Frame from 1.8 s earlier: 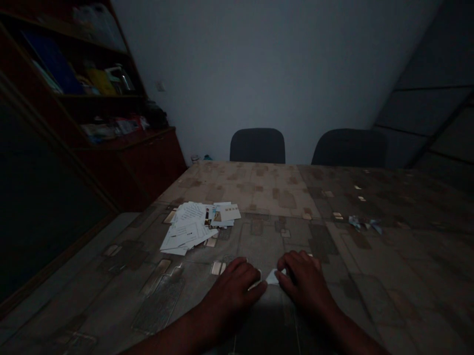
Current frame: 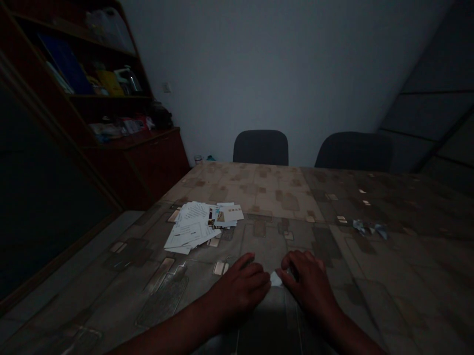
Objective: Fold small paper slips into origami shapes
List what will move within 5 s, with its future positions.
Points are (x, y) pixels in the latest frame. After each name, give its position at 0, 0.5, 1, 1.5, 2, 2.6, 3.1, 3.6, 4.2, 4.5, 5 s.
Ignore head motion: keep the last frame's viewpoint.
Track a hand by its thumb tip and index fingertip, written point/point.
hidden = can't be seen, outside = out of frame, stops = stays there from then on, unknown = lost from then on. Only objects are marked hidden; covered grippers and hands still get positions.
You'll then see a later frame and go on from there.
small folded white paper slip: (276, 279) (277, 280) (277, 280) (276, 280) (273, 274) (278, 271) (271, 260) (277, 266) (278, 269) stops
left hand: (265, 291)/(271, 289) (265, 292)/(272, 289) (263, 291)/(273, 289) (266, 293)/(273, 284) (267, 281)/(271, 268) (272, 267)/(273, 279) (262, 256)/(259, 265) (269, 266)/(268, 266) (268, 274)/(270, 271) (266, 272)/(271, 274) (268, 272)/(271, 275)
right hand: (283, 270)/(285, 272) (284, 269)/(285, 273) (289, 270)/(289, 274) (283, 284)/(277, 279) (280, 270)/(281, 279) (285, 270)/(286, 279) (296, 259)/(295, 269) (286, 267)/(284, 267) (289, 276)/(287, 282) (289, 277)/(286, 279) (291, 278)/(287, 285)

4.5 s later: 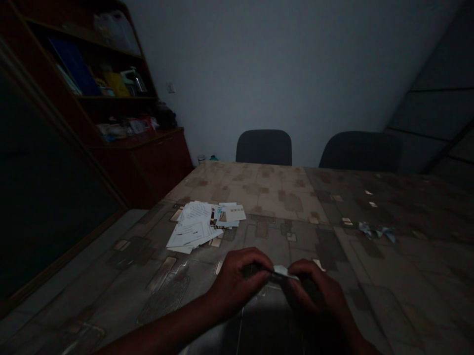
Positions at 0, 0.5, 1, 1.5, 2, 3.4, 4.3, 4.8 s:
left hand: (268, 273)/(273, 276) (270, 274)/(274, 277) (277, 285)/(278, 272) (268, 276)/(275, 257) (269, 276)/(278, 268) (273, 271)/(279, 274) (273, 276)/(278, 273) (277, 278)/(281, 271)
right hand: (292, 279)/(289, 281) (293, 281)/(289, 288) (290, 276)/(287, 278) (284, 280)/(286, 282) (280, 283)/(282, 280) (281, 282)/(280, 279) (282, 279)/(281, 276) (288, 280)/(284, 283)

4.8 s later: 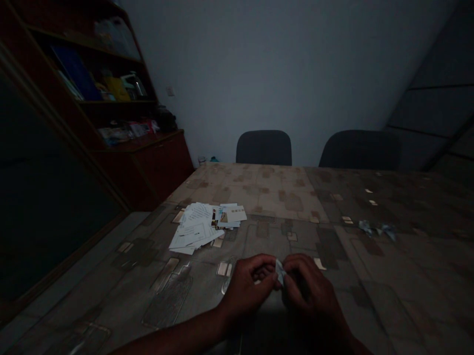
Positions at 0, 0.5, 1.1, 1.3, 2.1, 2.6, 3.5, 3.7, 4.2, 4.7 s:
small folded white paper slip: (279, 271) (279, 270) (278, 271) (279, 272) (270, 263) (276, 269) (278, 286) stops
left hand: (278, 277)/(282, 270) (275, 272)/(276, 272) (274, 269)/(273, 275) (274, 268)/(270, 273) (266, 259)/(260, 253) (270, 265)/(266, 255) (270, 287)/(274, 284) (264, 292)/(275, 288) (261, 289)/(270, 285) (256, 293)/(272, 292)
right hand: (289, 279)/(285, 282) (285, 276)/(283, 278) (286, 273)/(286, 278) (283, 273)/(286, 276) (297, 269)/(300, 265) (294, 269)/(293, 269) (284, 288)/(282, 297) (289, 292)/(281, 298) (291, 299)/(282, 299) (293, 296)/(280, 289)

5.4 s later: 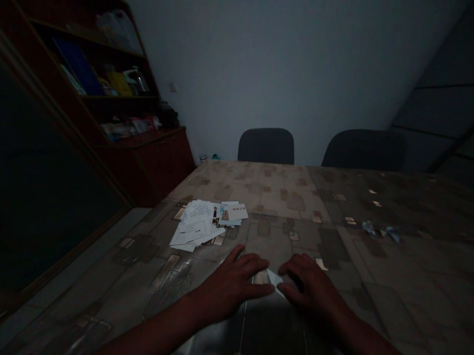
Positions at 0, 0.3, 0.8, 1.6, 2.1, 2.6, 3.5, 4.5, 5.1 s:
small folded white paper slip: (276, 281) (272, 276) (281, 260) (280, 270) (283, 268) (282, 281) (283, 285) (280, 283) (280, 282)
left hand: (257, 290)/(274, 290) (255, 278)/(267, 276) (280, 261)/(281, 270) (275, 269)/(274, 277) (281, 271)/(277, 274) (272, 283)/(277, 282) (280, 283)/(272, 285) (272, 281)/(272, 282) (266, 295)/(278, 284)
right hand: (285, 283)/(280, 279) (283, 280)/(283, 281) (287, 262)/(288, 267) (285, 267)/(285, 271) (287, 267)/(290, 276) (288, 286)/(292, 293) (287, 292)/(283, 290) (284, 277)/(288, 282) (285, 276)/(287, 281)

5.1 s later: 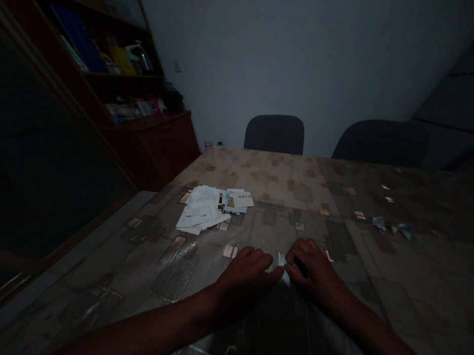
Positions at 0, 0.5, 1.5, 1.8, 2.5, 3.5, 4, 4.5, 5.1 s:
small folded white paper slip: (284, 268) (283, 268) (283, 269) (282, 262) (290, 253) (290, 257) (289, 263) (283, 264) (284, 264)
left hand: (269, 279)/(282, 271) (269, 277)/(281, 269) (270, 274)/(279, 268) (268, 268)/(277, 262) (283, 252)/(279, 257) (288, 255)/(289, 255) (286, 255)/(284, 259) (273, 275)/(281, 272) (272, 275)/(283, 274)
right hand: (288, 263)/(290, 268) (291, 264)/(290, 266) (287, 266)/(286, 263) (286, 261)/(288, 265) (295, 249)/(297, 245) (297, 257)/(295, 262) (297, 267)/(293, 271) (287, 273)/(288, 275) (288, 263)/(290, 267)

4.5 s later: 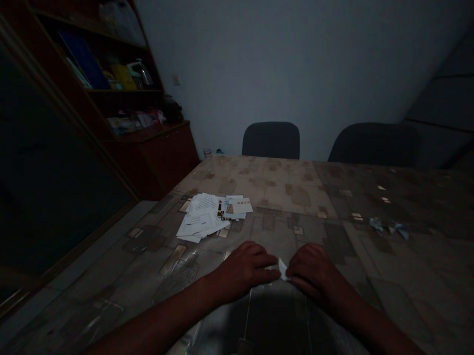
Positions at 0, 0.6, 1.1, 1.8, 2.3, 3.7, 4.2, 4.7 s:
small folded white paper slip: (283, 269) (283, 269) (283, 268) (282, 269) (283, 267) (281, 257) (270, 256) (271, 255)
left hand: (273, 281)/(281, 277) (272, 280)/(283, 279) (272, 281)/(282, 278) (273, 283)/(283, 278) (274, 283)/(283, 278) (278, 270)/(279, 263) (267, 249)/(268, 254) (266, 261)/(265, 257)
right hand: (287, 278)/(288, 281) (288, 268)/(290, 272) (288, 270)/(290, 272) (286, 269)/(290, 272) (292, 268)/(294, 269) (288, 261)/(293, 270) (300, 250)/(301, 256) (283, 262)/(279, 261)

